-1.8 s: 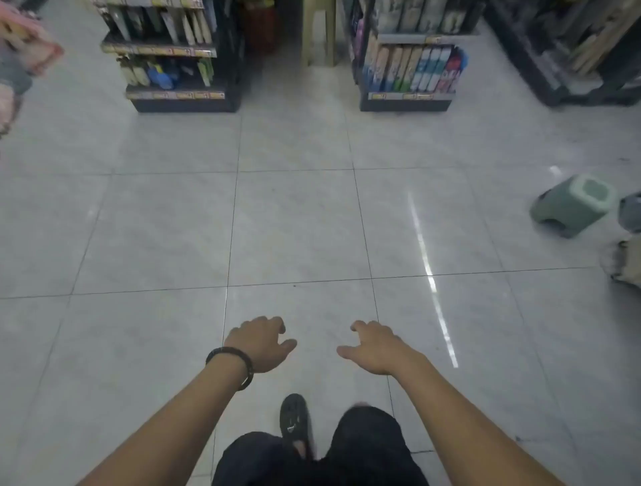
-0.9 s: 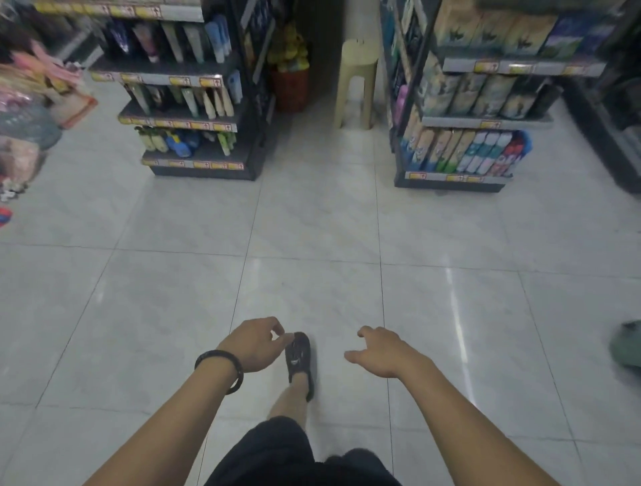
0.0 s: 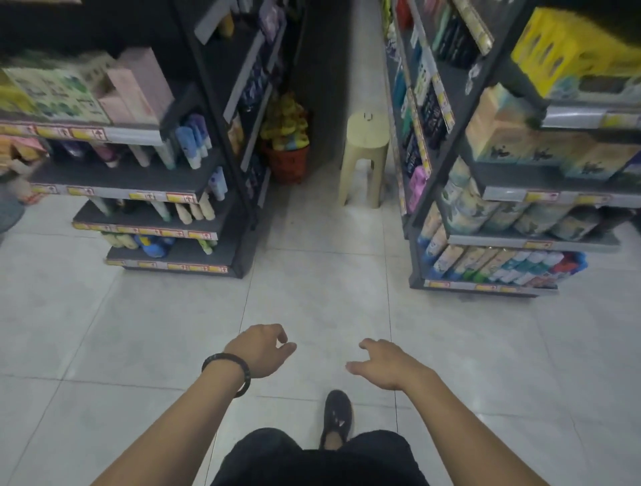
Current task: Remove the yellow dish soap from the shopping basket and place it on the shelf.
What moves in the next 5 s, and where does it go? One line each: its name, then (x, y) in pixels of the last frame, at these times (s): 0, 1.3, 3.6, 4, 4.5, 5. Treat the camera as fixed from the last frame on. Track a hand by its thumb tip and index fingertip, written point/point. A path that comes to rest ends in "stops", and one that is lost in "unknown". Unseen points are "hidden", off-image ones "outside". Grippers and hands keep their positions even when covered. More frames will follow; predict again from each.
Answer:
yellow dish soap jug with yellow label: hidden (281, 108) (281, 108) (281, 108) (282, 109) (284, 94)
left hand: (293, 341)/(283, 341) (314, 90)/(309, 98) (302, 96)/(297, 100) (306, 94)/(298, 97) (296, 102)/(285, 109) (285, 75)/(277, 84)
right hand: (346, 363)/(361, 341) (352, 99)/(358, 103) (301, 92)/(296, 92) (301, 87)/(296, 88) (296, 92)/(287, 90) (290, 78)/(280, 73)

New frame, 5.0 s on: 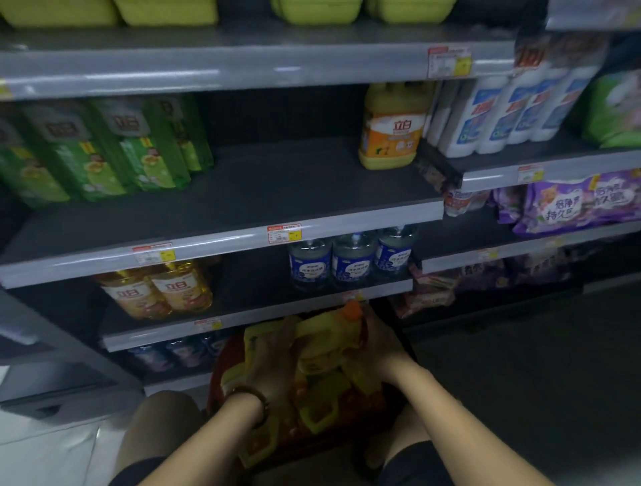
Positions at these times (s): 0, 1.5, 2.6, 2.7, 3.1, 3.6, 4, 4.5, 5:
yellow dish soap jug with yellow label: (329, 339) outside outside stops
yellow dish soap jug with yellow label: (260, 343) (260, 343) (260, 343) (260, 343) (260, 343) (260, 343) (275, 367) (272, 364) (243, 315)
left hand: (310, 328)/(299, 314) outside outside (26, 217)/(8, 189) (225, 397)/(232, 379) (268, 418)/(268, 388) (280, 419)/(270, 389) (238, 383)/(236, 366) (176, 295)/(173, 285)
right hand: (333, 340)/(346, 303) outside outside (43, 145)/(40, 130) (270, 342)/(274, 329) (299, 396)/(316, 375) (298, 399)/(307, 393) (302, 398)/(316, 372) (252, 347)/(253, 294)

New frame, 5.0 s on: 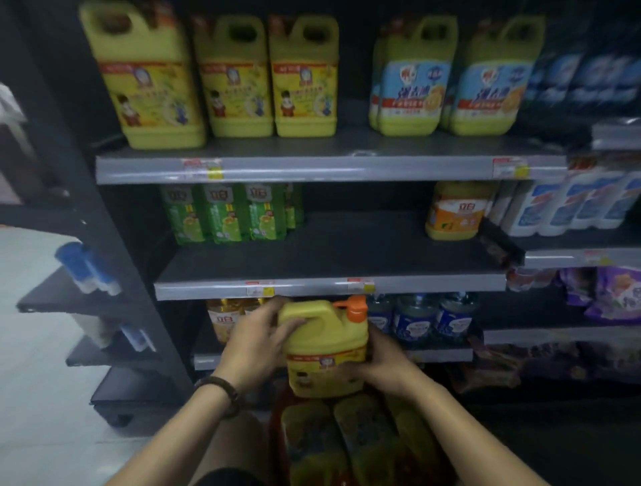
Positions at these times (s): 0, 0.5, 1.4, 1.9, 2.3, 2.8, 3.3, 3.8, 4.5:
yellow dish soap jug with yellow label: (325, 347) (294, 198) (252, 99) (248, 93) (241, 98) stops
yellow dish soap jug with yellow label: (409, 418) (409, 418) (409, 418) (409, 418) (409, 418) (409, 418) (420, 424) (426, 425) (411, 396)
left hand: (300, 314)/(296, 308) (271, 215)/(248, 166) (227, 103)/(215, 82) (231, 117)/(222, 98) (318, 252)/(321, 250) (383, 436)/(379, 412) (420, 447)/(417, 417) (440, 444)/(416, 411) (400, 362)/(397, 355)
right hand: (340, 370)/(343, 327) (305, 192)/(313, 167) (253, 91)/(264, 73) (256, 98)/(274, 90) (329, 224)/(337, 211) (420, 421)/(427, 413) (432, 464)/(446, 459) (421, 457)/(434, 443) (423, 412)/(433, 372)

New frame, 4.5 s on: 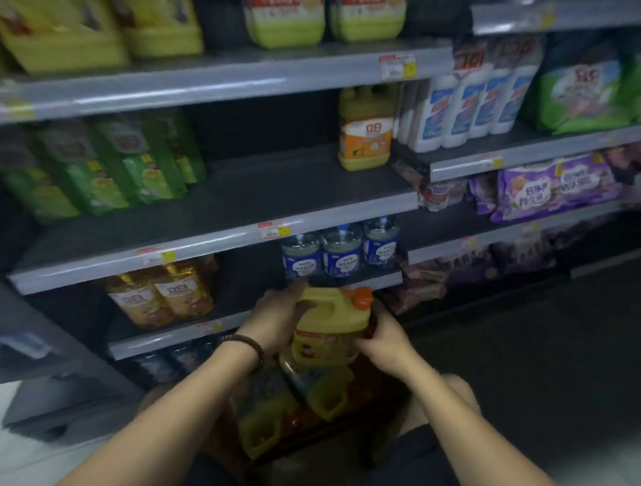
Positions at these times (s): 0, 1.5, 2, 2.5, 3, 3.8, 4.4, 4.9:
yellow dish soap jug with yellow label: (330, 327) outside outside outside stops
yellow dish soap jug with blue label: (320, 383) (320, 383) (320, 383) (320, 383) (320, 383) (323, 368) (323, 357) (319, 278)
left hand: (315, 297)/(313, 291) outside outside (189, 271)/(187, 255) (293, 406)/(289, 388) (328, 391)/(318, 383) (315, 334)/(310, 339) (284, 220)/(284, 230)
right hand: (342, 339)/(353, 299) outside outside (290, 211)/(288, 209) (342, 393)/(341, 387) (352, 418)/(347, 418) (336, 382)/(343, 358) (339, 302)/(342, 263)

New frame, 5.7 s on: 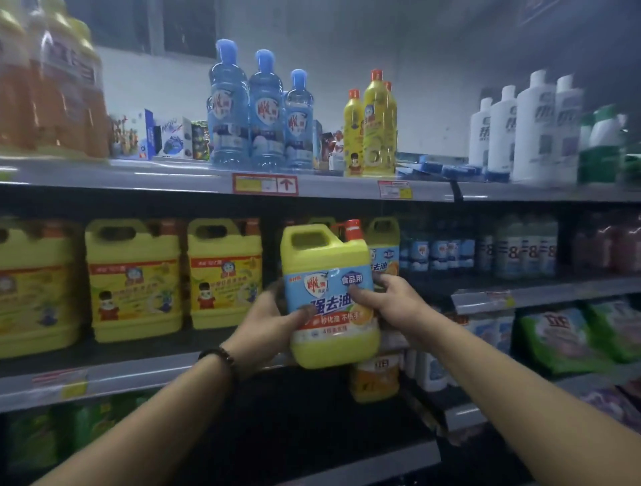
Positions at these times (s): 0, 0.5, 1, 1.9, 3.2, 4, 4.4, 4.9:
yellow dish soap jug with blue label: (330, 295) (321, 270) stops
yellow dish soap jug with blue label: outside outside outside outside outside outside (358, 441) (393, 271)
left hand: (315, 308)/(301, 288) (311, 279)/(301, 259) (305, 298)/(295, 279) outside outside outside (345, 483)/(328, 428) (391, 273)/(374, 259)
right hand: (347, 289)/(350, 285) (335, 268)/(335, 260) (340, 282)/(346, 281) outside outside outside (379, 444)/(379, 405) (404, 254)/(413, 257)

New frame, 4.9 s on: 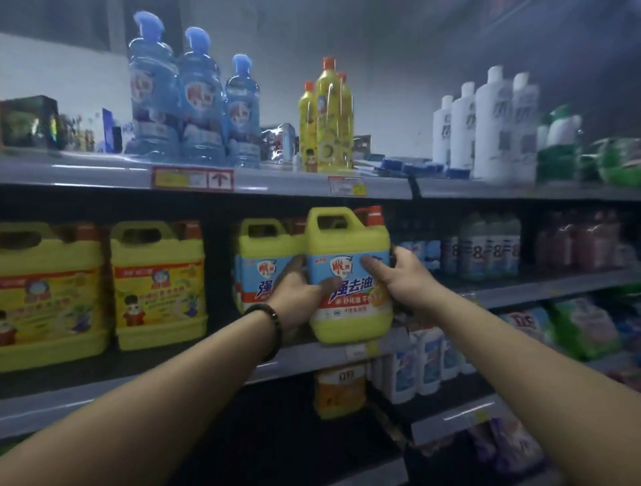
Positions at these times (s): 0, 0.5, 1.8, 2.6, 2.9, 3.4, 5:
yellow dish soap jug with blue label: (348, 276) (348, 270) (318, 351) stops
yellow dish soap jug with orange label: outside outside outside outside outside outside (270, 411)
left hand: (343, 278)/(327, 263) (342, 286)/(321, 272) outside outside outside outside (263, 427)/(251, 398)
right hand: (358, 256)/(370, 259) (356, 281)/(372, 263) outside outside outside outside (284, 415)/(292, 397)

